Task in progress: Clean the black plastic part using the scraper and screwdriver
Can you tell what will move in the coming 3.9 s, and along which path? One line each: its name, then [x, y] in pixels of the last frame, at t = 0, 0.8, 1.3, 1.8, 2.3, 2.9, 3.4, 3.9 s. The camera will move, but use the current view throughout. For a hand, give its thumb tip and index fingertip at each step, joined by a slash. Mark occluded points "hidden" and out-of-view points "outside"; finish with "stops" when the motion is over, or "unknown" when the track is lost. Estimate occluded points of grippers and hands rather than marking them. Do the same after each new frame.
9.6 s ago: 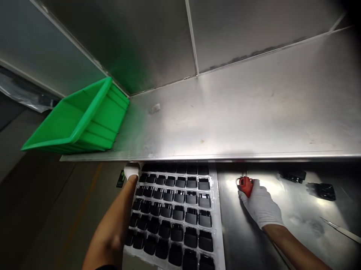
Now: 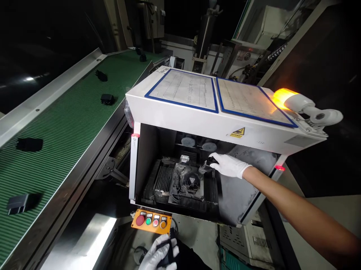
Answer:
black plastic charger shell: [166, 254] [167, 251] [168, 248] [161, 233] [175, 215] [183, 155] [185, 156] [184, 158]
black plastic charger shell: [210, 160] [211, 161] [211, 163] [198, 177] [198, 177] hidden hidden hidden
right hand: [211, 164]/[209, 157] [210, 165]/[211, 160] [210, 166]/[211, 158] [161, 252]/[153, 222] [177, 220]/[172, 207] [182, 158]/[179, 150] [183, 162]/[182, 153] [182, 161]/[180, 156]

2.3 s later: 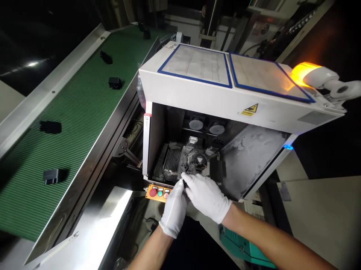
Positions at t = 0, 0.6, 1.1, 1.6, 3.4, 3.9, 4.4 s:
black plastic charger shell: [185, 184] [191, 135] [193, 137] [192, 138] hidden hidden hidden
left hand: [183, 178]/[187, 173] [168, 197]/[173, 196] [151, 220]/[156, 217] [149, 222]/[153, 219] outside unknown
right hand: [187, 187]/[182, 178] [190, 138]/[187, 131] [191, 142]/[190, 134] [190, 141]/[188, 137] [173, 221]/[171, 208] [149, 218]/[152, 209] outside/[146, 257]

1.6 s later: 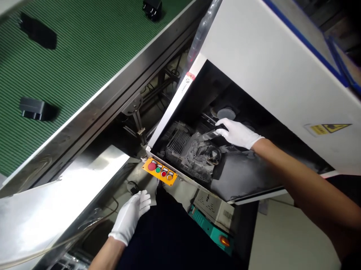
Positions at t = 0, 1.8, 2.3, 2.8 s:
left hand: [143, 193]/[146, 191] [119, 240]/[124, 234] unknown
right hand: [218, 130]/[216, 124] [167, 200]/[166, 187] [143, 189]/[148, 181] [118, 233]/[128, 219]

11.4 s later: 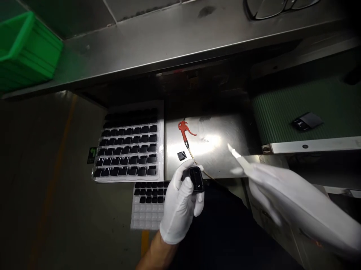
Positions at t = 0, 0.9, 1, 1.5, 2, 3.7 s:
slim metal scraper: [240, 159] [218, 149] stops
black plastic charger shell: [193, 180] [187, 200] [189, 200] [198, 196] [198, 200] [148, 184]
left hand: [186, 176]/[195, 162] [169, 177]/[197, 186] [169, 176]/[198, 185] [181, 171]/[209, 185] [179, 170]/[208, 185] [135, 171]/[149, 174]
right hand: [240, 182]/[238, 192] [219, 163]/[214, 158] [221, 175]/[213, 170] [206, 213]/[200, 216] [211, 218]/[209, 226] [179, 143]/[182, 135]

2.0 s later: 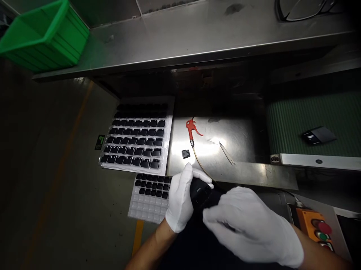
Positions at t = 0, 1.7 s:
black plastic charger shell: [201, 195] [154, 173]
left hand: [187, 164]/[213, 183] [143, 159]/[156, 164]
right hand: [212, 215]/[210, 222] [187, 140]/[191, 133]

